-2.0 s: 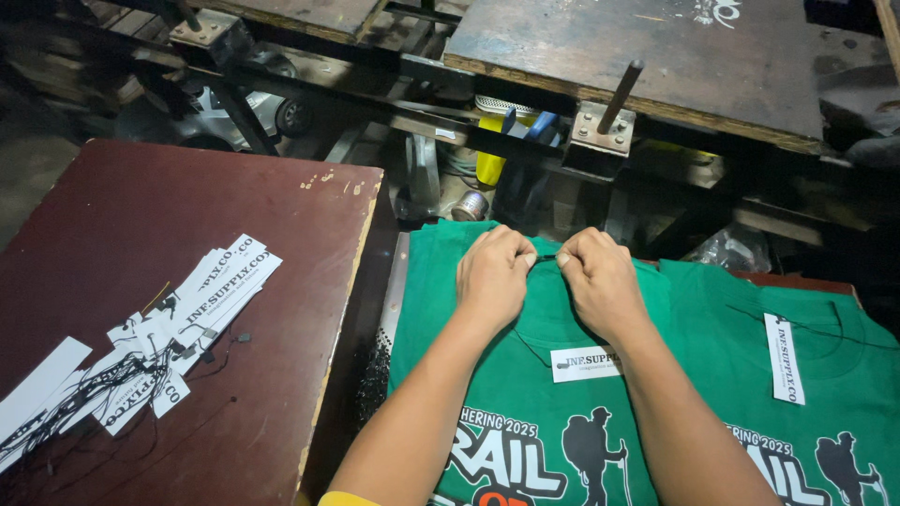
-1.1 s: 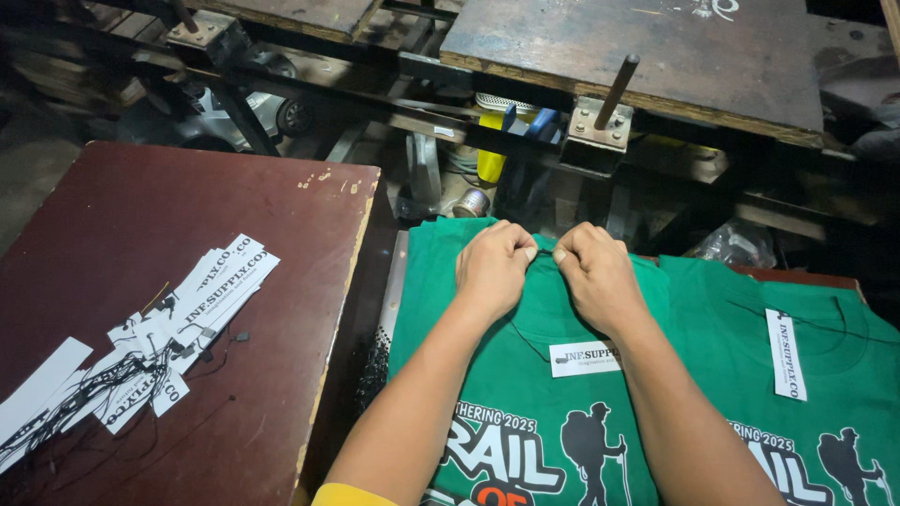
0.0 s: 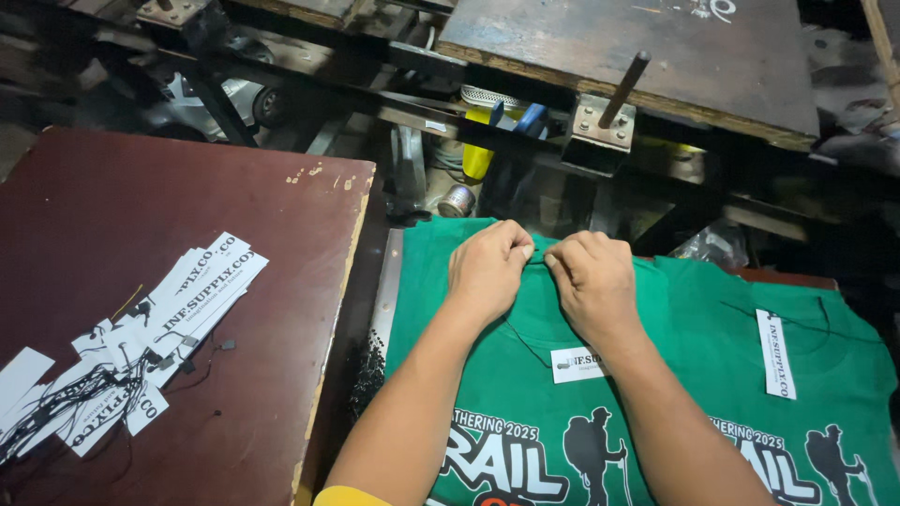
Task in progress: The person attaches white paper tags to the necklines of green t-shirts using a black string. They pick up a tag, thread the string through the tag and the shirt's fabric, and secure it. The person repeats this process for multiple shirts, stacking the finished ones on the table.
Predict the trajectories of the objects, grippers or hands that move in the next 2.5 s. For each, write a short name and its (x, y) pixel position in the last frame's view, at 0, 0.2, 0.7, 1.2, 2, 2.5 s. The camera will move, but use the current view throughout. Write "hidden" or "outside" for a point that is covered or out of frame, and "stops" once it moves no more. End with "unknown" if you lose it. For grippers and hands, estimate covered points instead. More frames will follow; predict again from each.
white paper tag with black string: (579, 364) (582, 363) (598, 339) (581, 346) (578, 348) (584, 343)

